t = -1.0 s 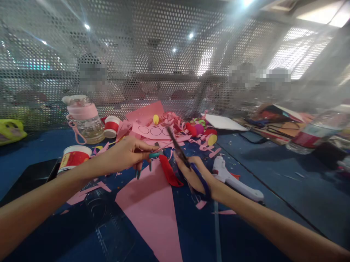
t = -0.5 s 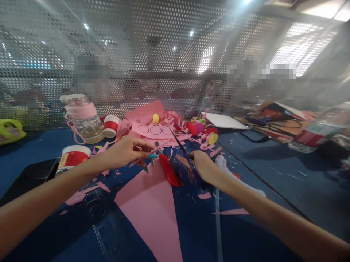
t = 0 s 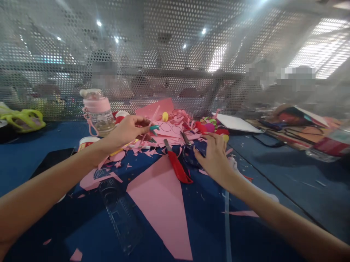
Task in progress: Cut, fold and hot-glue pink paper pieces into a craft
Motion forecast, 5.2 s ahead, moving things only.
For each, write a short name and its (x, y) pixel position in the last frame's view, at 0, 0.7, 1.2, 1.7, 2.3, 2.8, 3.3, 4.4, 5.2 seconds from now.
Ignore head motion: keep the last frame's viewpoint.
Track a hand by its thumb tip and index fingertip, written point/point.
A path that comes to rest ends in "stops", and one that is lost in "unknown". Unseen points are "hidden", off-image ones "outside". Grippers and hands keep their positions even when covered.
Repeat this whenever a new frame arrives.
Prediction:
white hot glue gun: (241, 177) (241, 177) (241, 177) (241, 177) (235, 175) (214, 170) (228, 168) (220, 186) (219, 187)
red utility knife: (178, 167) (171, 149) (177, 151) stops
thin pink paper stick: (154, 117) (149, 121) (158, 149) (169, 182) stops
small pink paper star: hidden hidden hidden hidden (170, 158) (171, 158) (173, 160) (172, 166) (171, 167)
left hand: (158, 129)/(154, 128) (159, 135)/(157, 133) (159, 154)/(155, 146) (141, 162)/(143, 151) (172, 152)/(173, 158) (172, 155)/(172, 155) (174, 171)/(172, 160) (176, 173)/(172, 163) (174, 174)/(170, 165)
right hand: (196, 147)/(199, 138) (167, 148)/(172, 138) (176, 142)/(177, 151) (184, 185)/(165, 175) (244, 187)/(241, 181) (216, 177)/(217, 173) (220, 167)/(210, 172) (206, 187)/(209, 205) (201, 188)/(211, 208)

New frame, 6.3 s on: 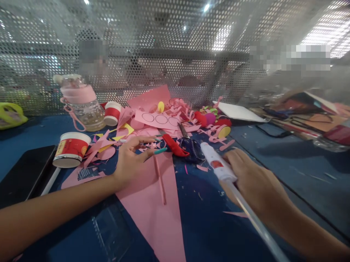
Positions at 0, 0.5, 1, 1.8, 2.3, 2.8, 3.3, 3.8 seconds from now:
white hot glue gun: (221, 167) (227, 168) (231, 175) stops
thin pink paper stick: (161, 182) (161, 182) (163, 174) (184, 161) (179, 167) (175, 173) stops
small pink paper star: (153, 146) (153, 146) (154, 147) (154, 147) (159, 152) stops
left hand: (157, 147)/(154, 141) (158, 147)/(154, 143) (158, 149)/(154, 143) (158, 149)/(153, 143) (164, 156)/(159, 149) stops
right hand: (224, 170)/(225, 169) (228, 174)/(228, 163) (163, 181)/(167, 183) (177, 168)/(186, 170) (177, 177)/(181, 178) (174, 182)/(179, 183) stops

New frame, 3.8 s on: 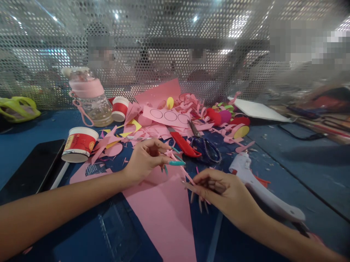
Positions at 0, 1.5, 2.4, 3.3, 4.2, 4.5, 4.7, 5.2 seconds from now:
thin pink paper stick: (189, 177) (190, 174) (191, 175) (192, 174) (201, 170) (198, 187) (197, 186) (197, 184)
small pink paper star: (170, 154) (172, 149) (173, 150) (173, 149) (186, 138) (177, 154) stops
left hand: (175, 159)/(170, 151) (166, 148)/(172, 148) (168, 156)/(173, 147) (157, 141)/(174, 143) (176, 151)/(179, 123) (179, 163)/(192, 146) (177, 157)/(190, 152) (177, 156)/(186, 153)
right hand: (187, 186)/(191, 188) (189, 183)/(195, 188) (190, 184)/(196, 187) (191, 181)/(196, 186) (199, 175)/(195, 182) (193, 186)/(189, 194) stops

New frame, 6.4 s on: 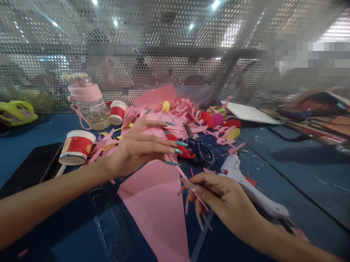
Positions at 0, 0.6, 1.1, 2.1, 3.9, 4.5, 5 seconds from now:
blue-handled scissors: (195, 143) (195, 143) (195, 143) (195, 143) (212, 130) (219, 146) (227, 167)
thin pink paper stick: (188, 182) (188, 181) (186, 177) (186, 174) (157, 151) (162, 149) (163, 151)
left hand: (169, 157)/(177, 153) (169, 160)/(181, 148) (173, 162)/(167, 118) (175, 164)/(177, 139) (165, 145)/(163, 152) (169, 148)/(167, 156) (171, 152)/(168, 159)
right hand: (186, 183)/(185, 193) (186, 184)/(186, 192) (185, 184)/(186, 188) (186, 185)/(189, 186) (197, 130)/(204, 134) unknown

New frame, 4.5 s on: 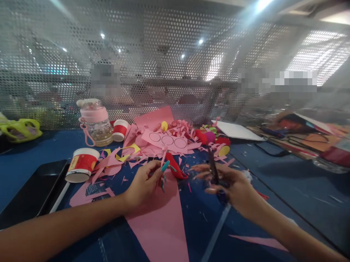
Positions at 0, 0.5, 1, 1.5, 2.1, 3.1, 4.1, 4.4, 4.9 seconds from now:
blue-handled scissors: (209, 163) (216, 181) (217, 177) (210, 180) (208, 176) (206, 180) (200, 174) (200, 173) (201, 177)
thin pink paper stick: (162, 166) (163, 168) (164, 167) (167, 170) (167, 176) (169, 178) (172, 177) (171, 177) (171, 173)
left hand: (168, 166)/(166, 172) (170, 168)/(168, 175) (170, 169)/(168, 176) (169, 173)/(172, 179) (169, 177)/(173, 181) (171, 180)/(175, 185) (175, 180)/(171, 192) (174, 178)/(170, 192) (174, 176)/(171, 187)

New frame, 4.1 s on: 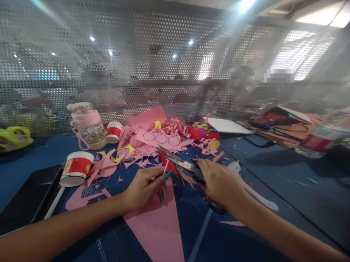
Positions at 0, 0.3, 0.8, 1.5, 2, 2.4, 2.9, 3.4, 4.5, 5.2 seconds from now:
blue-handled scissors: (191, 167) (191, 167) (193, 170) (185, 163) stops
thin pink paper stick: (164, 172) (163, 172) (164, 168) (162, 172) (168, 189) (180, 201) (182, 201) (181, 201) stops
left hand: (167, 174)/(164, 186) (166, 173)/(163, 186) (166, 171)/(164, 182) (167, 177)/(167, 178) (174, 192)/(174, 192) (157, 163)/(167, 163) (154, 161)/(171, 166) (162, 169)/(172, 167) (167, 172)/(174, 168) (166, 173)/(173, 168)
right hand: (189, 172)/(196, 167) (192, 172)/(197, 170) (196, 172)/(195, 174) (192, 157)/(194, 156) (167, 177)/(162, 183) (174, 177)/(173, 189) (172, 178)/(174, 193) (170, 181)/(174, 196) stops

